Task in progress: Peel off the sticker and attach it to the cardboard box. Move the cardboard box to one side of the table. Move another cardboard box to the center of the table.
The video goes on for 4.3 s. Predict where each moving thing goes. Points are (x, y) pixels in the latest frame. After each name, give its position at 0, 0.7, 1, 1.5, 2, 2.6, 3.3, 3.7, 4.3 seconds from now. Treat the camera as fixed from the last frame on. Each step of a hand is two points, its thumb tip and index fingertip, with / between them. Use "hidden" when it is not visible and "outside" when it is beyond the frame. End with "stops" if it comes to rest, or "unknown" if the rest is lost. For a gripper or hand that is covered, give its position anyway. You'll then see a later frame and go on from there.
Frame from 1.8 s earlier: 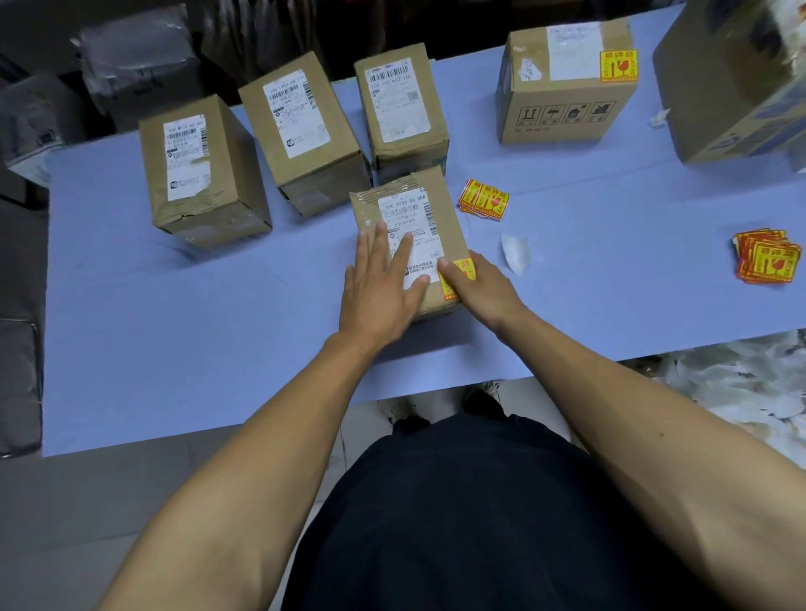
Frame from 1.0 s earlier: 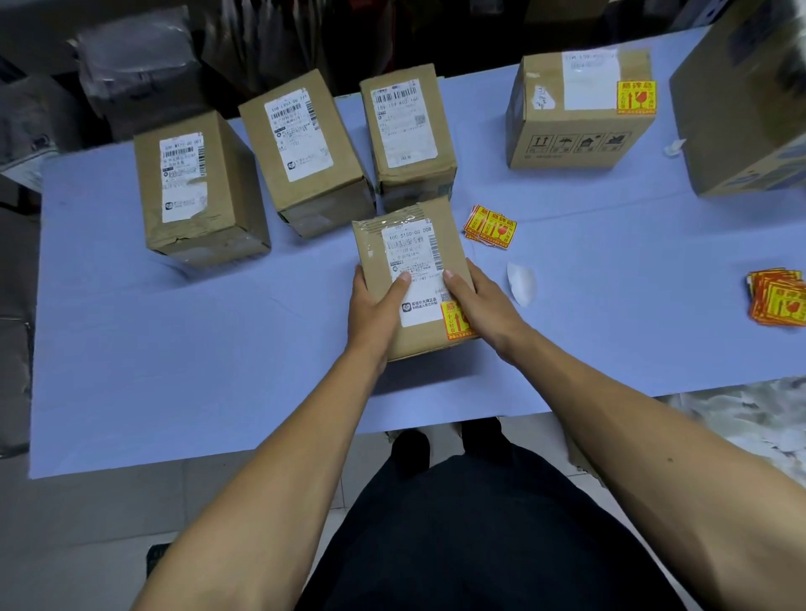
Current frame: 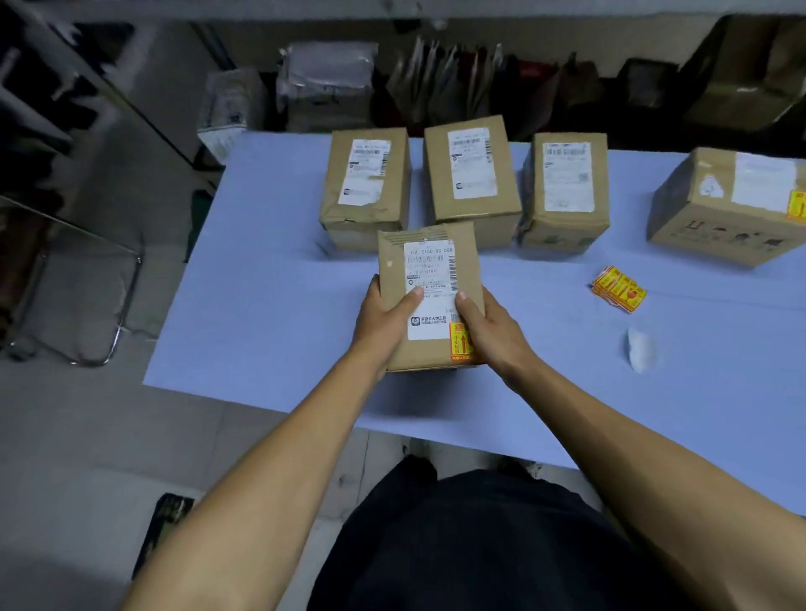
cardboard box with shipping label and shiny tape: (431, 297) (315, 316) (319, 315) (313, 311) stops
small cardboard box with shipping label: (567, 189) (567, 189) (567, 189) (567, 189) (567, 189) (565, 182) (568, 217) (549, 289) (542, 307)
left hand: (421, 290)/(408, 276) (301, 309)/(298, 294) (301, 304)/(282, 283) (461, 226)/(452, 167) (551, 186)/(547, 142) (569, 165)/(525, 144) (567, 199)/(547, 178) (549, 273)/(529, 247) (542, 288)/(509, 248)
right hand: (460, 291)/(459, 284) (325, 314)/(341, 314) (342, 308)/(371, 294) (495, 214)/(520, 174) (601, 186)/(627, 156) (596, 166)/(602, 171) (602, 199)/(582, 200) (583, 274)/(565, 270) (590, 292)/(580, 290)

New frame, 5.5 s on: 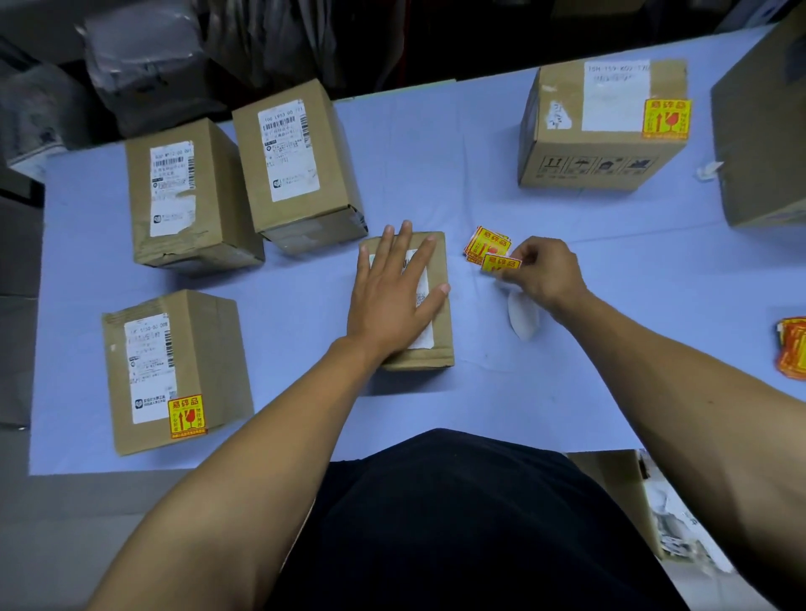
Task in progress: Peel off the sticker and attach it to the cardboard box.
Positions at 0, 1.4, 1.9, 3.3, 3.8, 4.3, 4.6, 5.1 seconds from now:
yellow and red fragile sticker: (501, 263) (334, 254) (346, 257) (395, 276) (397, 278) (403, 276) (404, 280) (417, 281)
white sticker backing paper: hidden hidden hidden (493, 326) (509, 345) (498, 346) (494, 356) (491, 360)
left hand: (440, 284)/(426, 239) (349, 241)/(344, 249) (361, 244)/(357, 250) (369, 269)/(377, 274) (370, 271)/(381, 279) (377, 264)/(386, 273) (378, 268)/(388, 275) (397, 270)/(404, 275)
right hand: (496, 275)/(512, 271) (366, 247)/(348, 255) (372, 246)/(359, 256) (513, 300)/(510, 317) (511, 317)/(508, 313) (514, 336)/(520, 342) (517, 343)/(515, 342) (427, 291)/(420, 289)

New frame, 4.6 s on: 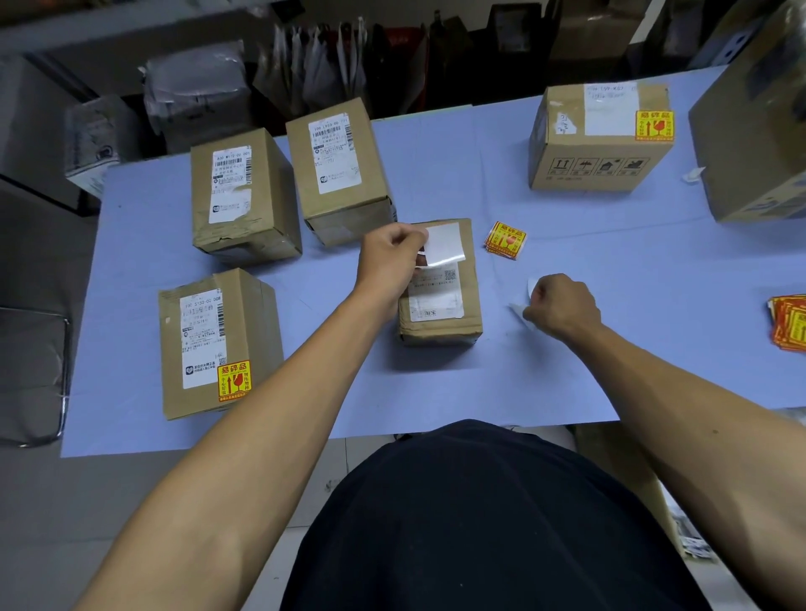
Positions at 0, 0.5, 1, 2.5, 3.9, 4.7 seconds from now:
small cardboard box with shipping label: (440, 283) (440, 283) (440, 283) (440, 283) (440, 283) (453, 233)
yellow and red fragile sticker: (442, 246) (452, 248) (461, 239) (464, 314) (464, 313) (480, 270)
left hand: (419, 236)/(428, 240) (434, 242)/(440, 245) (436, 228)/(447, 241) (444, 310)/(438, 322) (436, 315)/(431, 273) (434, 220)/(436, 213)
right hand: (536, 314)/(535, 312) (462, 254)/(456, 253) (464, 240)/(467, 245) (481, 310)/(481, 317) (456, 312)/(459, 301) (473, 213)/(468, 238)

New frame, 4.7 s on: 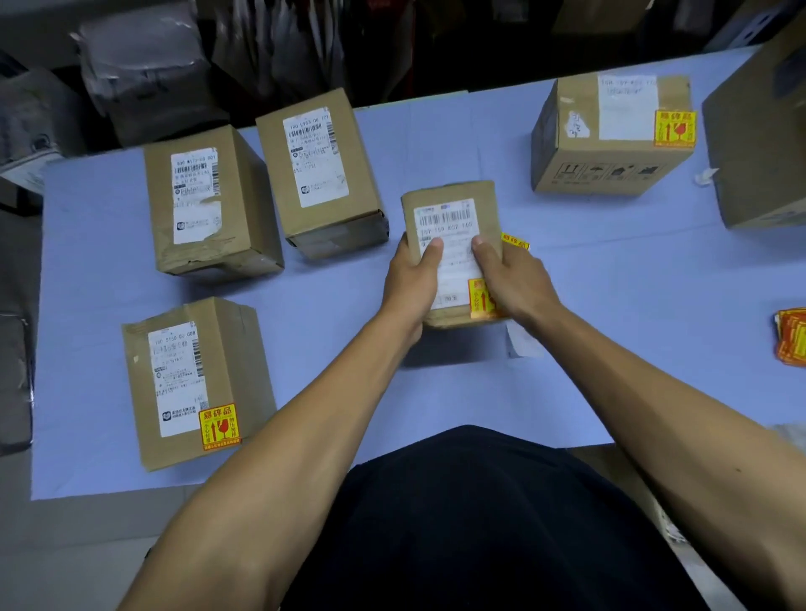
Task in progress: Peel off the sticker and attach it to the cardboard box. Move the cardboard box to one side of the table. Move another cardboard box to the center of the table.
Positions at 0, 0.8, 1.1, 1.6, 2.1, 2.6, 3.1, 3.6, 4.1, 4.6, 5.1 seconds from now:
small cardboard box with shipping label: (455, 254) (444, 146) stops
taller cardboard box with shipping label: (321, 171) (321, 171) (321, 171) (321, 171) (320, 170) (324, 182) (327, 183) (373, 274) (445, 297) stops
yellow and red fragile sticker: (485, 297) (468, 188) (473, 182) stops
left hand: (435, 242)/(436, 231) (424, 134)/(418, 137) (429, 126)/(418, 122) (314, 168)/(294, 129) (314, 174)/(290, 139) (301, 176)/(258, 156) (288, 171)/(266, 162) (335, 273)/(302, 253) (420, 288)/(392, 268) (422, 283)/(404, 235) (471, 282)/(457, 237)
right hand: (478, 236)/(471, 258) (462, 131)/(462, 165) (469, 122)/(489, 131) (377, 153)/(386, 112) (323, 171)/(335, 130) (328, 167)/(362, 129) (328, 156)/(351, 144) (381, 265)/(393, 234) (470, 293)/(487, 264) (516, 260)/(513, 254) (508, 262)/(518, 240)

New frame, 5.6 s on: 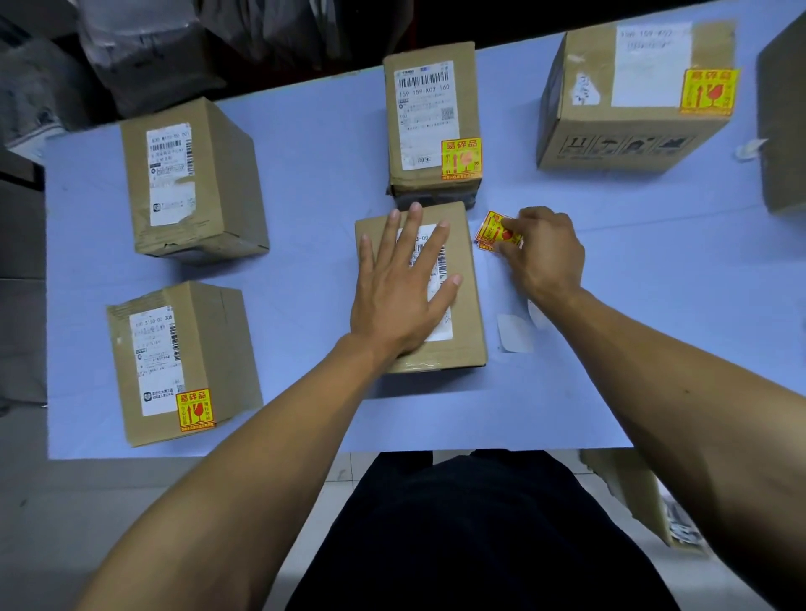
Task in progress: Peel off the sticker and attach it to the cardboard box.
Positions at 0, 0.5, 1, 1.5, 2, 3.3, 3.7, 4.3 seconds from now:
yellow and red fragile sticker: (499, 232) (486, 232) (420, 247) (386, 275) (374, 282) (366, 276) stops
left hand: (450, 274)/(438, 223) (438, 239)/(441, 237) (408, 250)/(411, 252) (389, 264)/(398, 262) (380, 272)/(391, 271) (380, 269)/(378, 268) stops
right hand: (501, 241)/(509, 223) (477, 245)/(479, 232) (436, 239)/(431, 237) (404, 259)/(399, 273) (394, 270)/(374, 296) (388, 267)/(377, 285) (387, 267)/(374, 293) (377, 270)/(371, 289)

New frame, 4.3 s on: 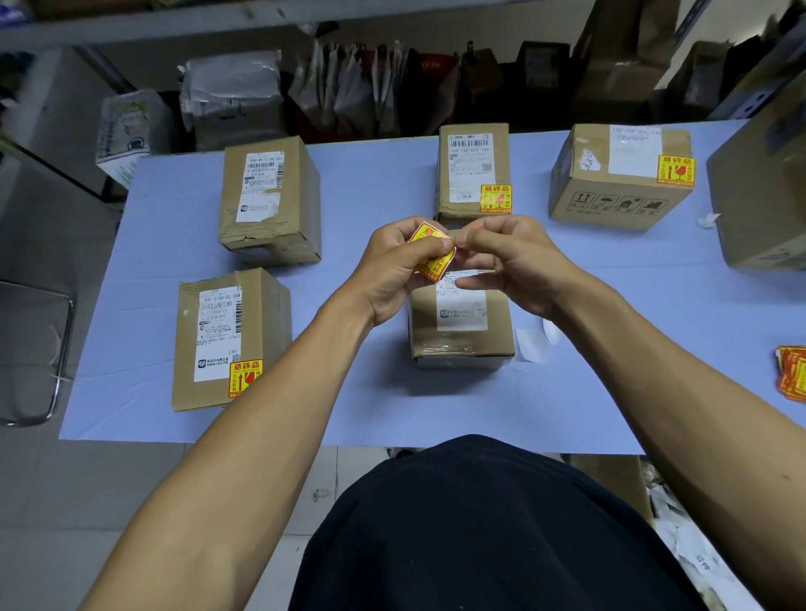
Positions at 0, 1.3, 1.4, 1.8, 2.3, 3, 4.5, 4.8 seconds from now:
yellow and red fragile sticker: (432, 252) (453, 246) (451, 245) (446, 244) (455, 244) (463, 244) (483, 268) (486, 280)
white sticker backing paper: hidden hidden hidden hidden (461, 244) (522, 278) hidden hidden
left hand: (447, 247)/(446, 242) (456, 243)/(447, 236) (453, 241)/(444, 233) (449, 238)/(438, 231) (452, 240)/(452, 242) (437, 243)/(441, 245) (463, 260)/(465, 266) (472, 276)/(471, 280)
right hand: (453, 240)/(453, 248) (470, 235)/(469, 241) (470, 234)/(468, 239) (464, 234)/(462, 238) (463, 232)/(460, 243) (548, 284)/(543, 299) (497, 261)/(503, 255) (500, 272)/(502, 269)

